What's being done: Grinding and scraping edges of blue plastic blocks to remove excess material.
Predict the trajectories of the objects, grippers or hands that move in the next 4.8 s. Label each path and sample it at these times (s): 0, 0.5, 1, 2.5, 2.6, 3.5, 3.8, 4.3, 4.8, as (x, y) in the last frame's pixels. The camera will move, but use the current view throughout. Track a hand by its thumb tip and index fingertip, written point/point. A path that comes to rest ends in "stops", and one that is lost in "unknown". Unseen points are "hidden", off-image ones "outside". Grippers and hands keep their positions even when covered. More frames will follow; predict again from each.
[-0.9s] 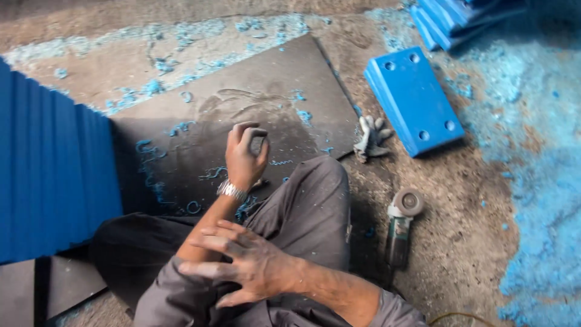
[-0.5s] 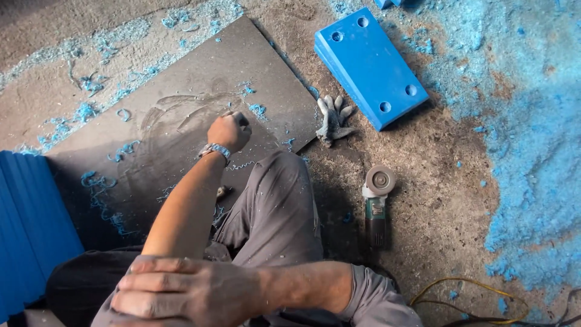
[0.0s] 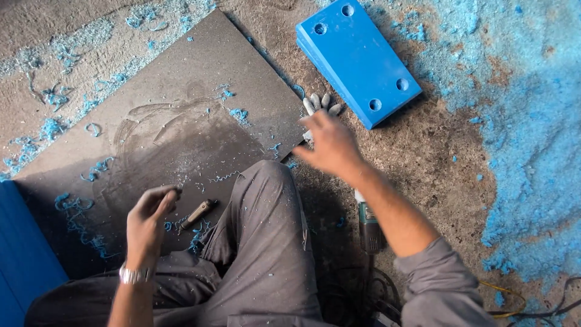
blue plastic block with four holes: (361, 62) (368, 56) (334, 54) (179, 170) (177, 169) (184, 169) (178, 170) stops
angle grinder: (369, 214) (369, 214) (369, 214) (389, 196) (389, 195) (280, 159) (278, 155) (278, 155) (232, 180)
left hand: (171, 196)/(173, 189) (204, 229)/(206, 222) (203, 229)/(204, 224) (175, 187)/(160, 175) (176, 185)/(160, 174) (163, 197)/(135, 191) (153, 198)/(132, 194) stops
right hand: (295, 154)/(304, 122) (364, 112)/(374, 85) (364, 97)/(371, 72) (373, 205)/(403, 206) (374, 204)/(403, 205) (283, 171)/(285, 161) (271, 170)/(282, 154) (271, 169)/(282, 153) (232, 197)/(245, 172)

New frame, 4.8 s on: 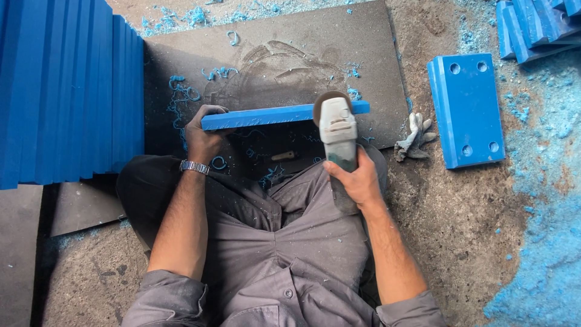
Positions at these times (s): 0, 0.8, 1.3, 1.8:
angle grinder: (340, 150) (343, 153) (287, 154) (293, 154)
right hand: (327, 164)/(340, 148) (331, 166)/(345, 150) (283, 170)/(301, 148) (293, 165)/(307, 148)

